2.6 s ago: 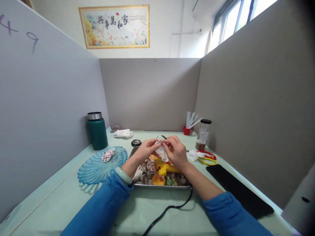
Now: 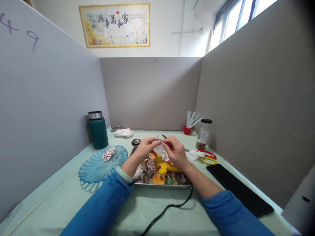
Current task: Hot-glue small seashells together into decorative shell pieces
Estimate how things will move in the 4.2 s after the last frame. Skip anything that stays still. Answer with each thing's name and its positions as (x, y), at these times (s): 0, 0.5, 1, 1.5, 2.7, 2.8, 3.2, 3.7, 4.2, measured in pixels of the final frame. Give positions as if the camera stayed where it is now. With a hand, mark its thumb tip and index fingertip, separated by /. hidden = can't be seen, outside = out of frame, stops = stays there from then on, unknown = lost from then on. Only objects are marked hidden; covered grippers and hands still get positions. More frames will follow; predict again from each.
white decorated shell piece: (159, 147) (161, 144) (162, 145) (162, 144) (161, 141) (154, 140) (113, 148) (107, 158) hidden
left hand: (162, 142)/(163, 142) (160, 139)/(165, 139) (161, 144)/(164, 139) (160, 143)/(163, 140) (163, 144)/(162, 139) (159, 143)/(155, 136) (117, 152)/(112, 143) (112, 156)/(105, 151) (127, 148)/(124, 152)
right hand: (164, 144)/(163, 144) (167, 140)/(167, 141) (167, 139)/(167, 140) (167, 140)/(167, 138) (170, 139)/(168, 137) (170, 140)/(168, 138) (168, 141)/(165, 142) (167, 143)/(164, 143) (167, 166)/(170, 163)

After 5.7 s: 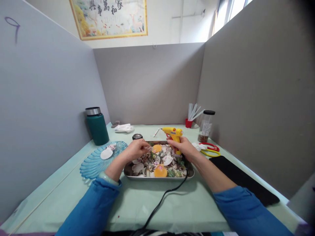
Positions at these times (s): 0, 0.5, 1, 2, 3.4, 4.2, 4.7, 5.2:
yellow hot glue gun: (174, 134) (172, 135) (172, 135) (172, 136) (171, 136) (168, 142) (169, 143) (169, 137)
small seashell: hidden hidden hidden hidden (152, 147) (147, 141) (147, 140) (156, 144)
left hand: (149, 150)/(150, 150) (149, 156)/(153, 150) (151, 152)/(149, 152) (149, 157)/(150, 158) (154, 151)/(154, 150) (149, 140)/(148, 141) (147, 139)/(146, 140) (158, 144)/(155, 144)
right hand: (168, 140)/(167, 140) (166, 142)/(166, 142) (166, 143)/(166, 143) (166, 143)/(166, 143) (164, 145)/(164, 144) (163, 151)/(162, 149) (163, 152)/(162, 151) (162, 146)/(161, 143)

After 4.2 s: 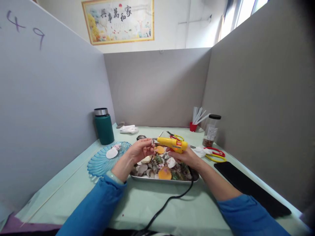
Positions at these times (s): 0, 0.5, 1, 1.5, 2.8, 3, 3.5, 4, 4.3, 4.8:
yellow hot glue gun: (173, 144) (175, 145) (175, 139) (177, 137) (174, 140) (172, 142) (172, 143) (175, 141) stops
small seashell: (153, 142) (152, 141) (161, 146) (164, 148) (158, 143) (155, 141) (153, 139) stops
left hand: (154, 142)/(153, 142) (153, 141)/(151, 141) (163, 145)/(160, 146) (167, 149)/(163, 148) (157, 144)/(157, 144) (154, 142)/(154, 143) (151, 140)/(152, 141) (150, 140)/(152, 141) stops
right hand: (168, 153)/(167, 151) (168, 154)/(167, 153) (167, 148)/(166, 145) (169, 148)/(167, 145) (167, 146)/(168, 148) (166, 149)/(166, 149) (166, 150)/(166, 151) (169, 148)/(171, 152) stops

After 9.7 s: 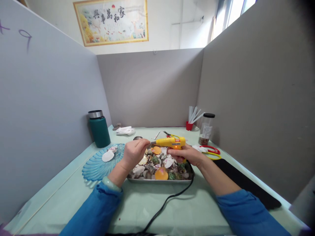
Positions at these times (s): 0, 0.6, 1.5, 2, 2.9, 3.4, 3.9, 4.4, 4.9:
yellow hot glue gun: (172, 142) (174, 140) (171, 143) (174, 142) (168, 150) stops

